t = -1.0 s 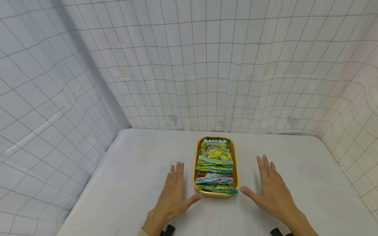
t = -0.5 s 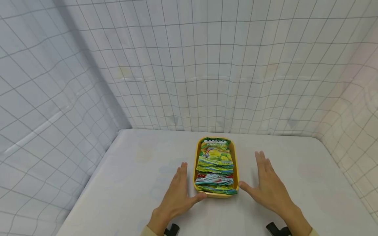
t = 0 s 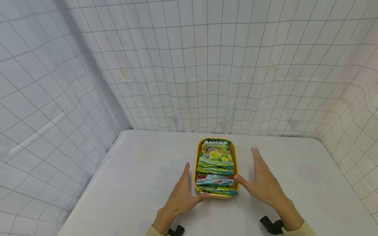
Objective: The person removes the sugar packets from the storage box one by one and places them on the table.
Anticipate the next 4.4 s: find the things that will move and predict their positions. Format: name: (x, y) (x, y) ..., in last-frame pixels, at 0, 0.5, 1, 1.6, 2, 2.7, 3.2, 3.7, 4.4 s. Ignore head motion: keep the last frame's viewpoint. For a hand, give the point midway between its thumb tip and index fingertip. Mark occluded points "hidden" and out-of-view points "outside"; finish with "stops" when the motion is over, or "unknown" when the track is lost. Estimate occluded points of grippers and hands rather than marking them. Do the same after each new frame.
right hand: (238, 161) (234, 154) (228, 148) (224, 145) (221, 145) (217, 148) (216, 151) (216, 151) (212, 150)

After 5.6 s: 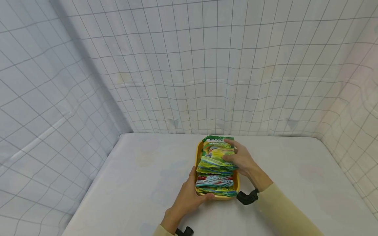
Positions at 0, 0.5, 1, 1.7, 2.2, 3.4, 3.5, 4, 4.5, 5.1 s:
green and yellow Fox's candy packet: (218, 151) (228, 151) (239, 149) (250, 149) (257, 152) (251, 159) stops
right hand: (217, 148) (227, 146) (238, 144) (250, 145) (256, 148) (249, 155) (248, 155) (250, 156) (253, 157) (252, 150)

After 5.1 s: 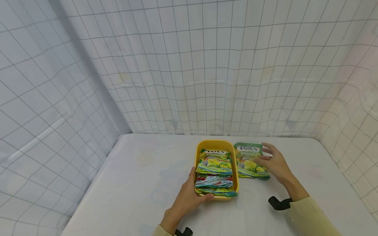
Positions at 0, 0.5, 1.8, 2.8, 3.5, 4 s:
right hand: (251, 150) (247, 146) (222, 146) (215, 148) (217, 148) (213, 150)

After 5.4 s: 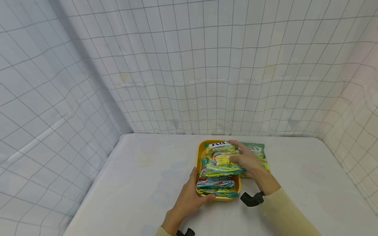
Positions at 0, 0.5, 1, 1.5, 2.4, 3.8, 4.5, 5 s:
green and yellow Fox's candy packet: (223, 159) (232, 157) (239, 156) (247, 154) (263, 153) (279, 156) (285, 160) (286, 162)
right hand: (223, 149) (232, 146) (240, 145) (247, 144) (263, 143) (280, 148) (284, 150) (284, 153)

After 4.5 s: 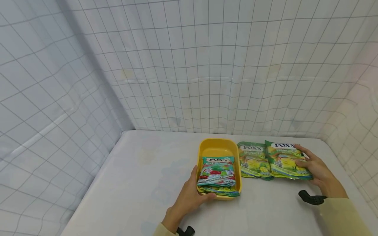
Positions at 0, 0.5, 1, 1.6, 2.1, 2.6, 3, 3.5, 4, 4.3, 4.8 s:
right hand: (287, 151) (286, 153) (285, 154) (285, 155) (291, 152) (285, 146) (279, 142) (273, 139) (259, 140) (251, 143) (241, 143)

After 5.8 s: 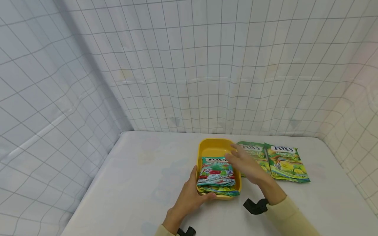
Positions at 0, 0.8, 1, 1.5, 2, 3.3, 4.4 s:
teal Fox's mint candy packet: (216, 172) (216, 170) (215, 171) (215, 169) (214, 169) (216, 168) (226, 166)
right hand: (222, 149) (219, 155) (220, 156) (220, 157) (220, 157) (214, 159) (226, 157)

